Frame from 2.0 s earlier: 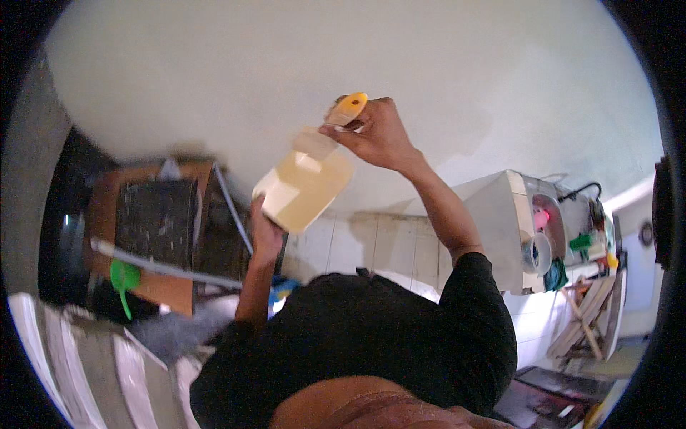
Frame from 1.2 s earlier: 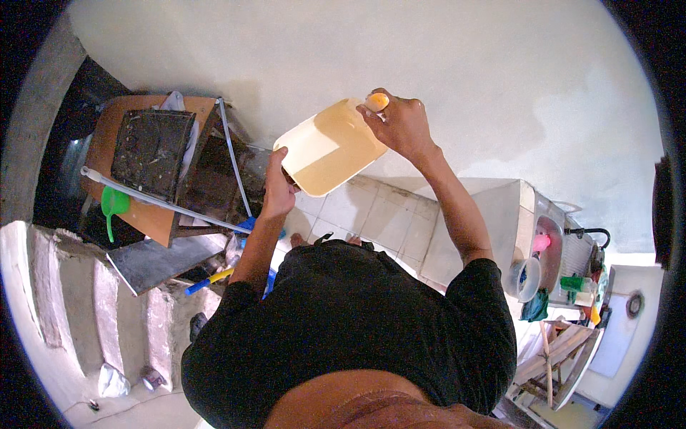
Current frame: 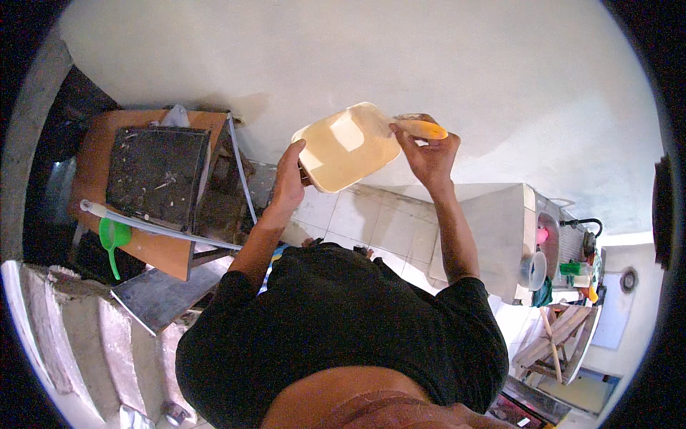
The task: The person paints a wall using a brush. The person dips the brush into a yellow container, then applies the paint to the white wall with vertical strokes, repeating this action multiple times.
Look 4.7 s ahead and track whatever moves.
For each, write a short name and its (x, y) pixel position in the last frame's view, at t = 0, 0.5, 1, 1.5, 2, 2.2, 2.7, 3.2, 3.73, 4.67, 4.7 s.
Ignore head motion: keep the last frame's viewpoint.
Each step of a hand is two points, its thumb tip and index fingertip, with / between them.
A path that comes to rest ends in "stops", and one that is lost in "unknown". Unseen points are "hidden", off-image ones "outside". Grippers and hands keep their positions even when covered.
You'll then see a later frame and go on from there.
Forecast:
yellow plastic container: (346, 147) (332, 137) (338, 144) (349, 144) (349, 153) (348, 150) (333, 144) (332, 146) (361, 140) (364, 144) (365, 145)
paintbrush with orange handle: (401, 125) (357, 147) (392, 117) (409, 128) (372, 126) (392, 123) (373, 141) (403, 123) (430, 144) (599, 113) (593, 101)
left hand: (300, 141)/(313, 141) (287, 137)/(303, 134) (288, 137)/(305, 133) (303, 140)/(316, 140) (302, 141)/(316, 143) (300, 142)/(314, 143) (292, 142)/(305, 141) (288, 142)/(303, 139) (322, 132)/(338, 132) (324, 147)/(336, 140) (323, 147)/(336, 140)
right hand: (396, 128)/(396, 122) (351, 144)/(356, 142) (387, 123)/(399, 123) (404, 131)/(412, 126) (374, 133)/(377, 120) (389, 132)/(391, 123) (373, 142)/(377, 137) (399, 133)/(406, 125) (432, 147)/(434, 143) (600, 105)/(599, 109) (590, 91)/(591, 95)

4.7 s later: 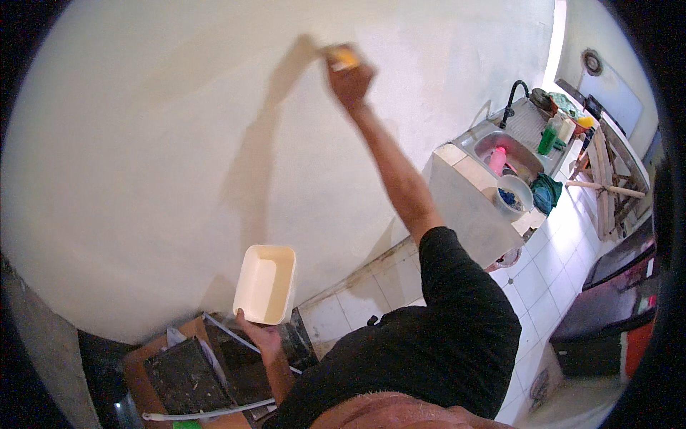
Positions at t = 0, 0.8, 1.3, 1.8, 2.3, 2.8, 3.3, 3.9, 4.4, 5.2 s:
yellow plastic container: (266, 284) (268, 294) (273, 293) (268, 306) (265, 312) (275, 300) (291, 287) (287, 284) (292, 275) (300, 268)
paintbrush with orange handle: (336, 55) (331, 49) (401, 28) (246, 79) (189, 108) (440, 33) (313, 53) (345, 37) (370, 24) (407, 8)
left hand: (238, 312)/(248, 297) (242, 319)/(253, 304) (249, 322)/(258, 307) (246, 332)/(252, 316) (245, 338)/(248, 320) (250, 330)/(258, 316) (267, 317)/(275, 307) (261, 312)/(268, 300) (269, 298)/(277, 286) (272, 295)/(282, 283)
right hand: (322, 55)/(329, 54) (317, 52)/(323, 52) (388, 26)/(390, 30) (271, 63)/(271, 59) (200, 105)/(209, 106) (427, 28)/(430, 34) (324, 45)/(326, 43) (341, 39)/(347, 41) (443, 10)/(445, 21) (401, 9)/(406, 14)

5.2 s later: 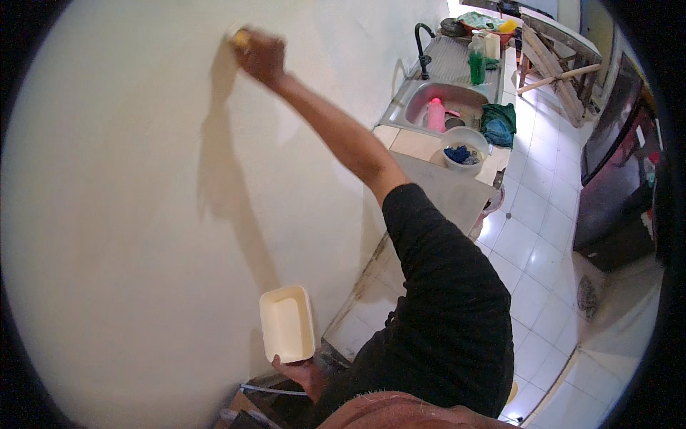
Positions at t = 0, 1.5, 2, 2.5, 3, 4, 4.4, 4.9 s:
yellow plastic container: (287, 324) (290, 341) (283, 330) (283, 319) (284, 326) (275, 344) (267, 343) (281, 335)
paintbrush with orange handle: (239, 38) (268, 328) (269, 324) (279, 330) (266, 297) (251, 336) (266, 357) (266, 308)
left hand: (275, 359)/(280, 343) (276, 366)/(283, 356) (267, 355)/(275, 342) (266, 347)/(274, 333) (266, 354)/(274, 341) (259, 368)/(267, 355) (253, 369)/(260, 355) (261, 362)/(268, 348)
right hand: (233, 44)/(243, 44) (267, 333)/(267, 324) (272, 331)/(269, 324) (277, 343)/(277, 333) (265, 305)/(268, 295) (258, 345)/(251, 337) (269, 363)/(267, 354) (267, 316)/(271, 309)

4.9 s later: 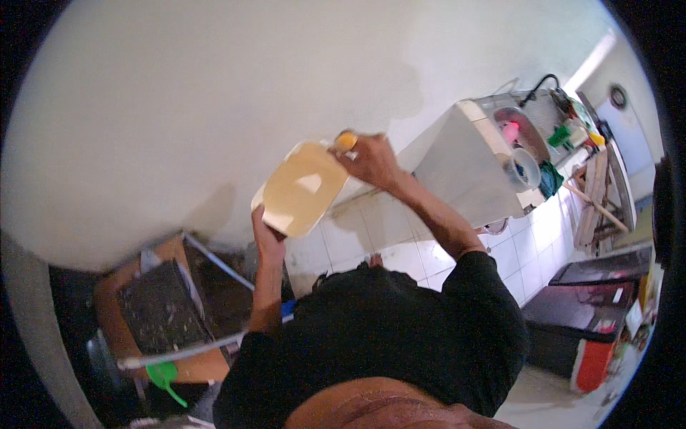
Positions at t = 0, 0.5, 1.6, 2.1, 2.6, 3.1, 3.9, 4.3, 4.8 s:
yellow plastic container: (300, 189) (311, 179) (300, 190) (304, 195) (296, 201) (287, 208) (289, 214) (324, 227) (377, 246)
paintbrush with orange handle: (339, 144) (432, 32) outside (454, 9) (457, 12) (368, 15) (288, 117) (340, 207) (402, 221)
left hand: (258, 205)/(271, 196) (265, 199)/(275, 188) (254, 218)/(265, 202) (257, 226)/(268, 210) (255, 228)/(263, 212) (246, 236)/(256, 220) (249, 232)/(263, 221) (287, 235)/(299, 226) (341, 252)/(349, 245)
right hand: (333, 152)/(342, 148) (438, 35)/(434, 34) outside (436, 4)/(441, 8) (451, 9)/(449, 11) (370, 17)/(371, 18) (291, 136)/(289, 122) (346, 235)/(332, 223) (414, 230)/(409, 216)

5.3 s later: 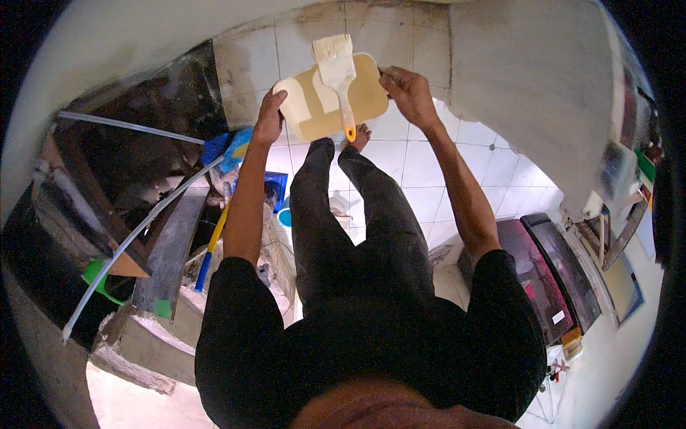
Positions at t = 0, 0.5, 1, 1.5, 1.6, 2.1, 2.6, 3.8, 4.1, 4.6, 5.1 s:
yellow plastic container: (330, 98) (332, 88) stops
left hand: (282, 94)/(294, 88) (304, 85)/(305, 84) (307, 79)/(308, 87) (297, 122)/(293, 120) (298, 141)/(296, 139) (306, 120)/(306, 125) (304, 126)/(303, 128) (298, 178)/(295, 179) (302, 183)/(297, 176) (306, 205)/(306, 204) (304, 212)/(301, 214)
right hand: (381, 80)/(378, 75) (360, 77)/(358, 73) (359, 75)/(358, 72) (365, 97)/(366, 99) (345, 124)/(347, 123) (325, 153)/(327, 149) (327, 159)/(328, 155) (330, 167)/(329, 163) (328, 172)/(327, 166) (335, 187)/(337, 184) (340, 193)/(346, 191)

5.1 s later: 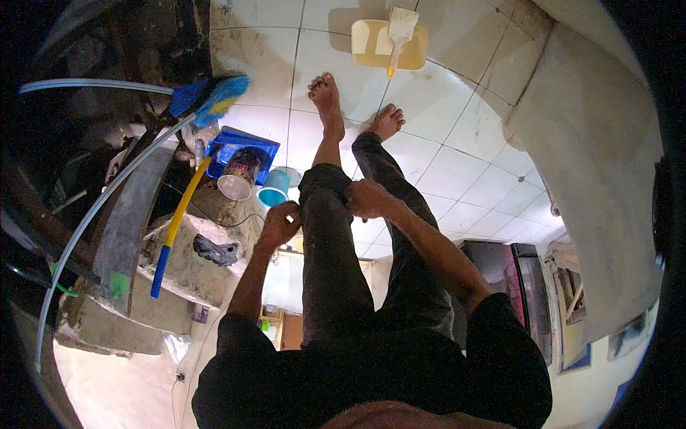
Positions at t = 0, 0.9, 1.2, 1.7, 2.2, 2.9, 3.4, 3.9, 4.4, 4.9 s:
left hand: (297, 215)/(293, 217) (299, 217)/(294, 218) (280, 213)/(270, 210) (344, 132)/(342, 129) (356, 143)/(354, 140) (350, 156)/(345, 154) (337, 204)/(332, 198) (361, 186)/(355, 185) (358, 173)/(360, 173) (344, 208)/(342, 201)
right hand: (353, 204)/(361, 202) (357, 212)/(356, 203) (349, 216)/(355, 204) (392, 154)/(390, 150) (376, 154)/(376, 149) (386, 178)/(381, 185) (367, 240)/(370, 244) (389, 206)/(382, 204) (394, 187)/(385, 189) (383, 231)/(387, 235)

